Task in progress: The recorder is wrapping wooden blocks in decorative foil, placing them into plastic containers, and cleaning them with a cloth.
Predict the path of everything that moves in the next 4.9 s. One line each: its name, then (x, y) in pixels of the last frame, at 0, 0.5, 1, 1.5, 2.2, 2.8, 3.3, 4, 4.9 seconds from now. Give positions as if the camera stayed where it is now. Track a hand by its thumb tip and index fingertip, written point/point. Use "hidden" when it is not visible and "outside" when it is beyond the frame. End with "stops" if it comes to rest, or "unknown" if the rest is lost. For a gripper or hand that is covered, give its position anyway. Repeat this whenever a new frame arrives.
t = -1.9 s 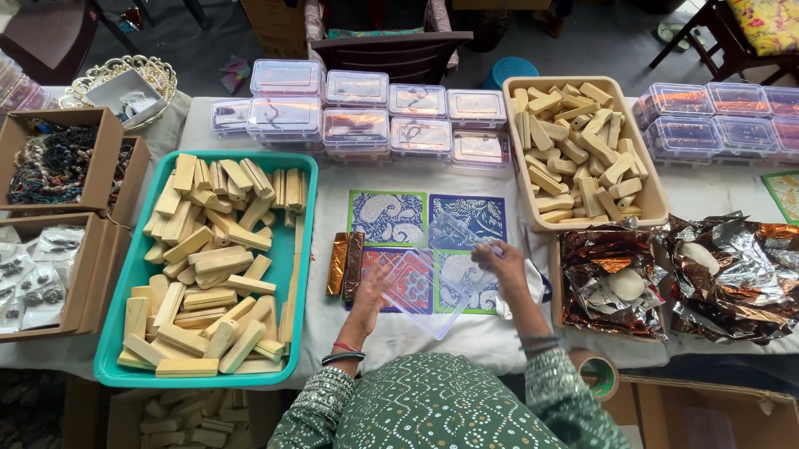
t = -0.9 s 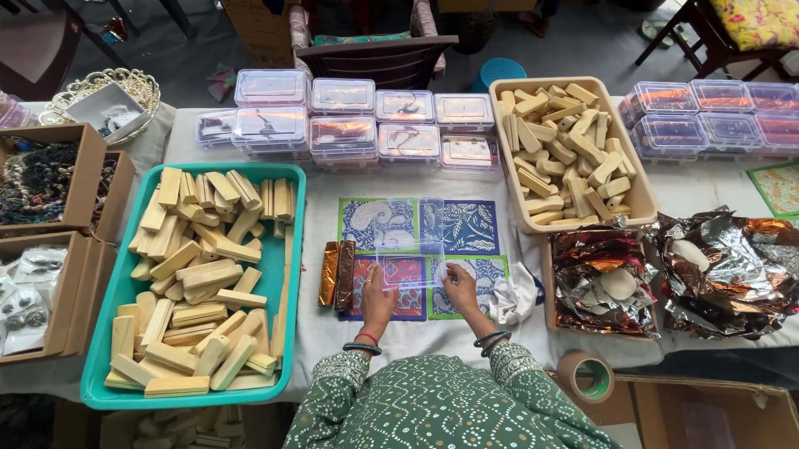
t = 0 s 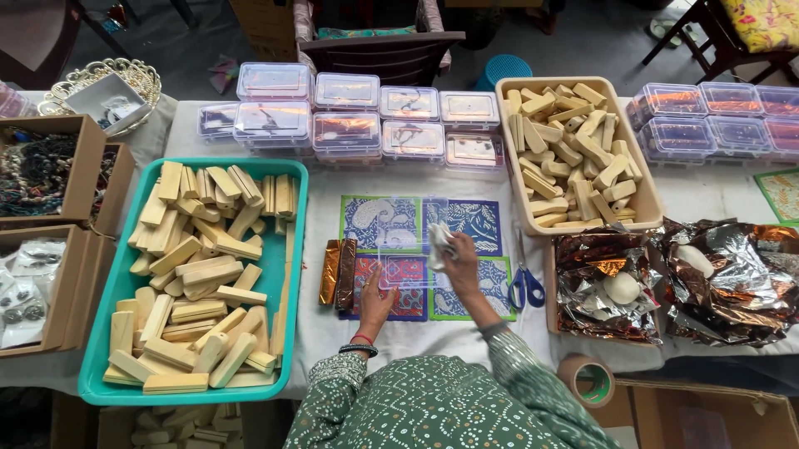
white cloth: (439, 246) (390, 255) (421, 253) (419, 253) (506, 275) stops
copper foil-wrapped block: (346, 273) (346, 273) (346, 273) (346, 273) (346, 273) (346, 273) (346, 266) (350, 261) (419, 244)
left hand: (396, 288)/(380, 261) (395, 290)/(381, 262) (396, 290)/(384, 261) (397, 286)/(382, 261) (395, 284)/(382, 259) (394, 305)/(389, 283) (390, 309)/(388, 289) (388, 308)/(389, 286) (393, 313)/(390, 276)
right hand: (442, 253)/(446, 240) (399, 271)/(394, 256) (415, 272)/(418, 264) (424, 266)/(422, 254) (498, 287)/(503, 273) (367, 266)/(360, 261) (344, 272)/(363, 272) (349, 267)/(358, 266) (415, 247)/(411, 247)

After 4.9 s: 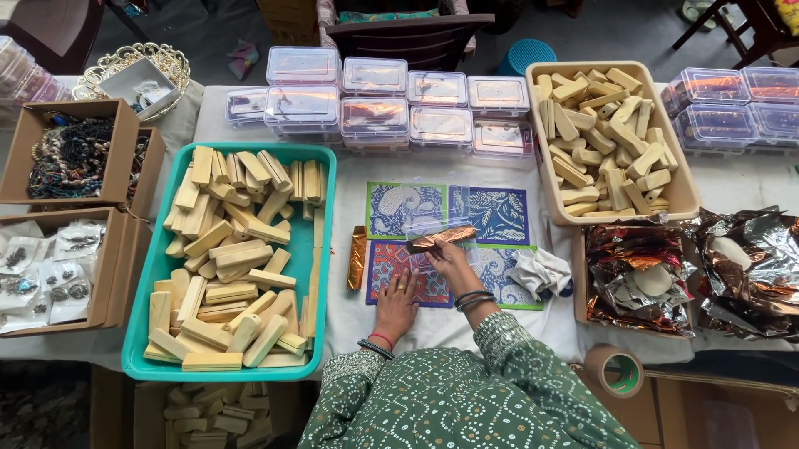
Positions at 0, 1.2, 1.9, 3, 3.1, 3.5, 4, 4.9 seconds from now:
left hand: (418, 306)/(416, 269) (417, 307)/(415, 270) (416, 307)/(413, 270) (428, 261)/(421, 236) (428, 261)/(421, 236) (432, 275)/(426, 250) (431, 292)/(430, 260) (430, 298)/(435, 272)
right hand: (437, 239)/(434, 240) (431, 241)/(428, 254) (422, 256)/(409, 244) (470, 260)/(468, 240) (470, 259)/(468, 238) (468, 261)/(469, 239) (455, 255)/(455, 234) (372, 259)/(363, 261)

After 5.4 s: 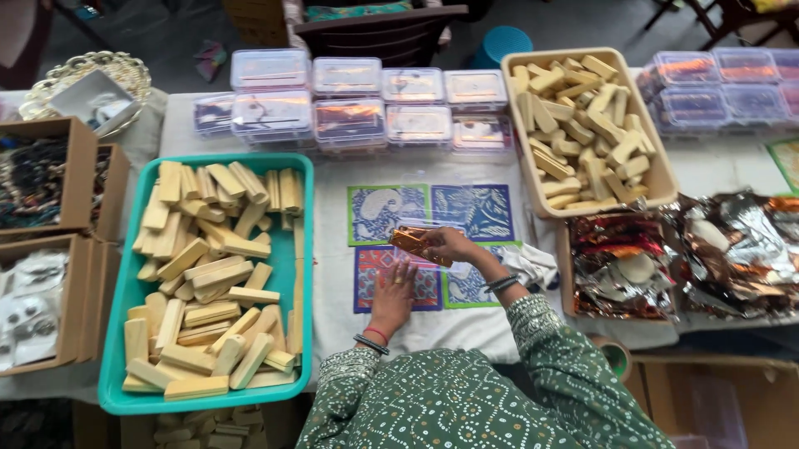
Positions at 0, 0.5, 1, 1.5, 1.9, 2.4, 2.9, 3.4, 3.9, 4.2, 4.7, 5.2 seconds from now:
clear plastic lid: (442, 205) (442, 205) (442, 205) (442, 205) (442, 205) (442, 205) (442, 205) (447, 201) (434, 240) stops
left hand: (412, 298)/(414, 263) (410, 294)/(415, 264) (412, 266)/(410, 244) (403, 254)/(406, 254) (404, 255)/(405, 250) (407, 267)/(400, 253) (412, 267)/(406, 247) (404, 269)/(392, 250) (381, 253)/(387, 252) (394, 260)/(385, 250) (411, 272)/(406, 253) (412, 278)/(404, 251)
right hand: (422, 253)/(418, 241) (435, 258)/(431, 253) (432, 260)/(427, 253) (429, 262)/(426, 247) (450, 259)/(447, 248) (454, 259)/(452, 246) (457, 267)/(454, 257) (461, 204)/(477, 191) (452, 258)/(454, 245) (449, 263)/(453, 246) (448, 254)/(451, 239) (448, 259)/(451, 239)

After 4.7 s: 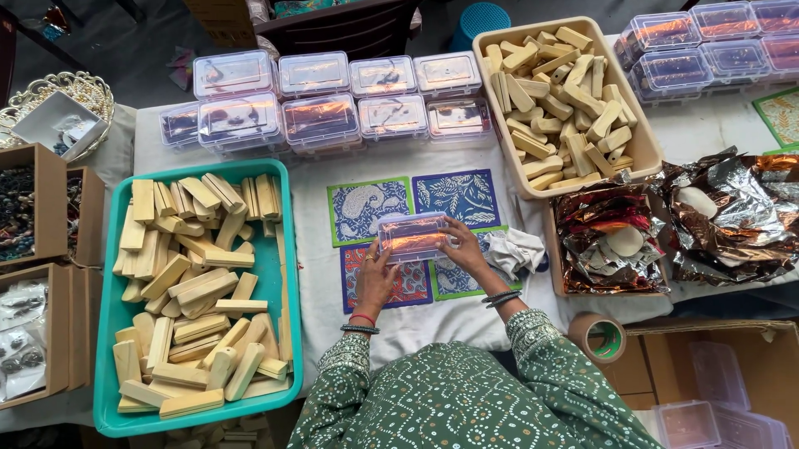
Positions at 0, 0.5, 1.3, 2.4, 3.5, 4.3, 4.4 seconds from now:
white cloth: (516, 251) (516, 251) (516, 251) (425, 229) (412, 251) (536, 243) (536, 243)
right hand: (434, 245)/(436, 230) (435, 250)/(435, 229) (398, 262)/(396, 237) (420, 244)/(417, 228) (420, 265)/(408, 259) (438, 253)/(437, 232) (440, 253)/(437, 232)

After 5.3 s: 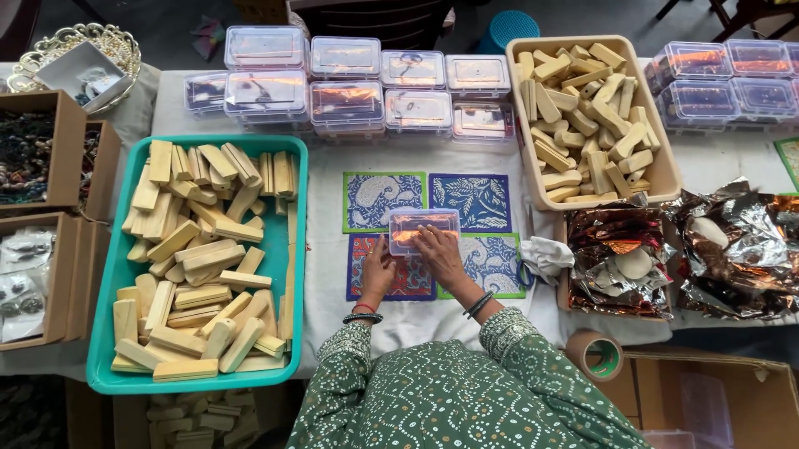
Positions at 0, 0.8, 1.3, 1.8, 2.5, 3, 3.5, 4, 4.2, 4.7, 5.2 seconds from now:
clear plastic container: (423, 234) (425, 222) (424, 213) (421, 211) (420, 213) (418, 214) (424, 218) (419, 231) (420, 228) (440, 130) (422, 62)
clear plastic lid: (423, 228) (425, 215) (424, 206) (421, 204) (420, 205) (419, 206) (425, 211) (419, 225) (420, 221) (440, 124) (422, 55)
copper foil-wrapped block: (423, 223) hidden hidden hidden hidden hidden (425, 207) (418, 220) (420, 215) (440, 120) (422, 53)
golden foil-wrapped block: (421, 237) hidden hidden hidden hidden hidden (425, 219) (418, 236) (420, 232) (439, 135) (422, 66)
left hand: (394, 262)/(385, 233) (396, 215)/(403, 225) (418, 231)/(409, 200) (408, 223)/(409, 199) (410, 217)/(409, 204) (409, 219)/(408, 207) (408, 234)/(405, 220) (394, 238)/(390, 234) (393, 234)/(387, 225) (398, 243)/(378, 222) (402, 247)/(377, 225)
right hand: (419, 257)/(414, 235) (420, 245)/(419, 212) (423, 230)/(420, 200) (423, 228)/(419, 197) (422, 230)/(418, 202) (421, 231)/(418, 202) (463, 222)/(462, 223) (449, 239)/(450, 235) (448, 237)/(446, 241) (470, 146)/(467, 151) (450, 71)/(448, 79)

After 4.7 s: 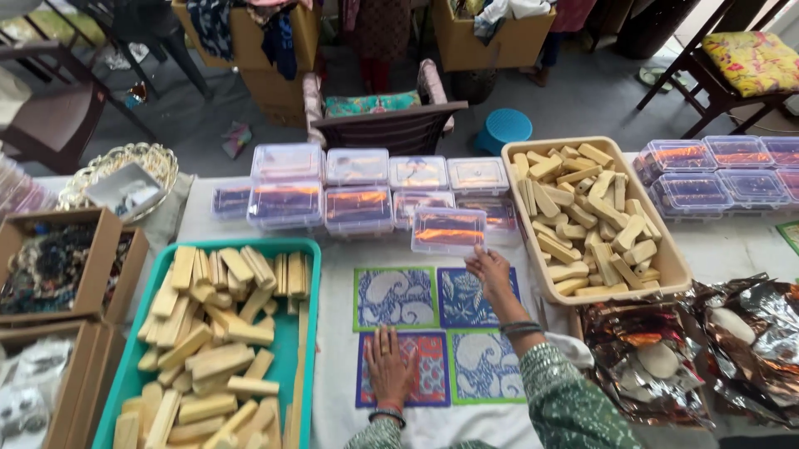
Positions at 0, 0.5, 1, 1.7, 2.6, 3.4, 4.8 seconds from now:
clear plastic container: (448, 233) (428, 170) (423, 170) stops
clear plastic lid: (448, 227) (428, 165) (423, 163) stops
white cloth: (569, 350) (569, 350) (569, 350) (569, 350) (582, 356) (568, 353) (409, 343)
copper foil-wrapped block: (448, 222) (428, 162) hidden hidden hidden hidden hidden
golden foil-wrapped block: (448, 236) (429, 173) (423, 172) hidden hidden hidden hidden
pale wooden block: hidden hidden hidden hidden (259, 350) (258, 295) (420, 361)
left hand: (412, 346)/(391, 324) (417, 350)/(391, 327) (418, 351)/(393, 328) (418, 350)/(395, 327) (319, 373)/(308, 366) (280, 292)/(258, 282) (412, 332)/(430, 330)
right hand: (478, 246)/(476, 249) (454, 176)/(454, 182) (448, 175)/(451, 175) (494, 369)/(497, 355) (537, 373)/(540, 341) (550, 390)/(551, 353) (423, 350)/(416, 331)

